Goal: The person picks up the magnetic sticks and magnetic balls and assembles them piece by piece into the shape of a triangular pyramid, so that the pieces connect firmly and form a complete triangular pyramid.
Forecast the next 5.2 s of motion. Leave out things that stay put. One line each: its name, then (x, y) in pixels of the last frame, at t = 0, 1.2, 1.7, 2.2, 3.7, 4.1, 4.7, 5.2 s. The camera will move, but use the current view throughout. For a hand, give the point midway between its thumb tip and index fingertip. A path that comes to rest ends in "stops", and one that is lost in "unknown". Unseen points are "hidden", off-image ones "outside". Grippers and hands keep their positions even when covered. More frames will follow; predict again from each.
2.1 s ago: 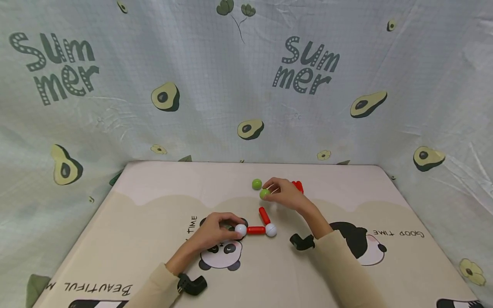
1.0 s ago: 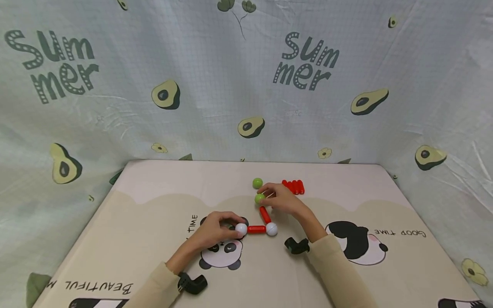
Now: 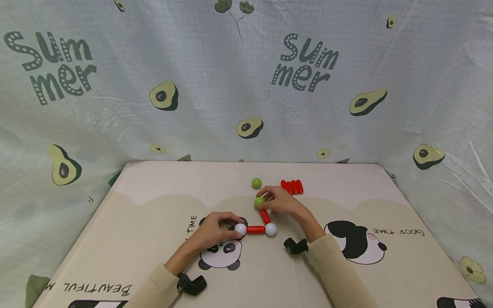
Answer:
red magnetic stick: (300, 187) (300, 187) (300, 187) (300, 187) (300, 188) (301, 188) (284, 186) (259, 205)
right hand: (254, 202) (254, 198) (254, 179) (251, 179) (295, 184) (296, 184) (280, 183) (255, 200)

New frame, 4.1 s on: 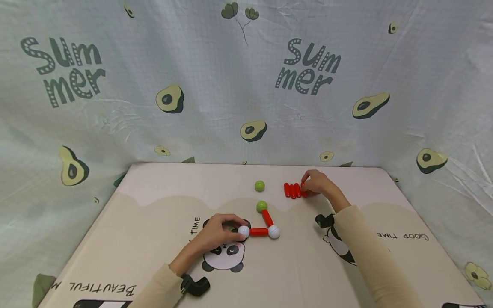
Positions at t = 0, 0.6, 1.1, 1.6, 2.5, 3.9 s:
red magnetic stick: (304, 190) (287, 187) (263, 206) (252, 218) stops
right hand: (299, 186) (283, 185) (259, 202) (249, 211) (262, 208) (263, 212)

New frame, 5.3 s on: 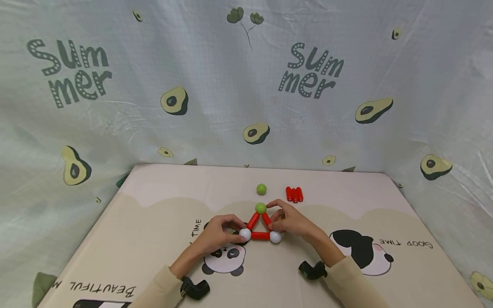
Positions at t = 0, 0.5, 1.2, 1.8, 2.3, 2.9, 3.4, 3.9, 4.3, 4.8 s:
red magnetic stick: (300, 194) (300, 194) (300, 194) (300, 194) (300, 194) (300, 193) (300, 193) (294, 193) (282, 207) (273, 220)
right hand: (265, 217) (265, 217) (265, 218) (286, 194) (296, 189) (296, 191) (296, 189) (288, 189) (278, 202) (269, 216)

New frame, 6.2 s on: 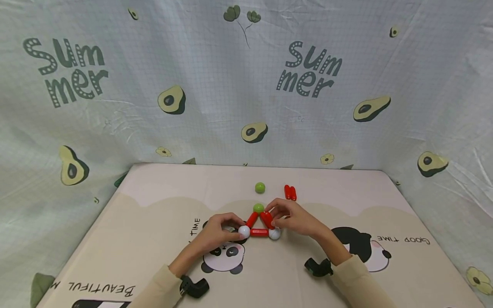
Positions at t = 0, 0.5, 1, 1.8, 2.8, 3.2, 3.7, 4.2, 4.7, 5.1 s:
right hand: (266, 218) (264, 217) (264, 218) (269, 207) (296, 183) (290, 189) (290, 191) (291, 191) (293, 189) (290, 185)

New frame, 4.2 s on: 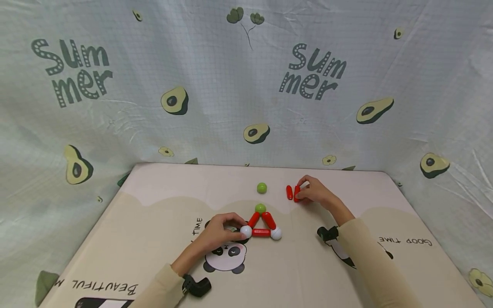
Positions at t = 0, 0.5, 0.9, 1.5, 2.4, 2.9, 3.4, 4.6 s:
red magnetic stick: (297, 193) (299, 193) (296, 188) (276, 192) (262, 202) (261, 204) (260, 207) (261, 208)
right hand: (293, 191) (295, 189) (292, 185) (272, 188) (259, 200) (257, 203) (257, 207) (274, 194)

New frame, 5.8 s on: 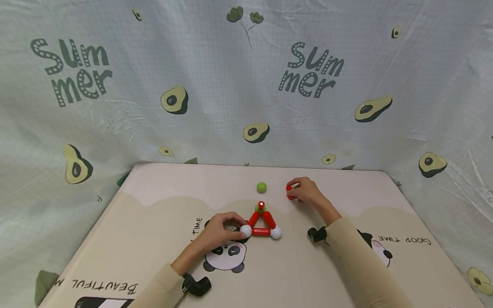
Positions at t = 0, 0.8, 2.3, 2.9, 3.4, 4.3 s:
red magnetic stick: (290, 192) (291, 193) (290, 203) (281, 209) (269, 211) (254, 217)
right hand: (284, 189) (285, 190) (285, 198) (276, 205) (263, 209) (253, 215)

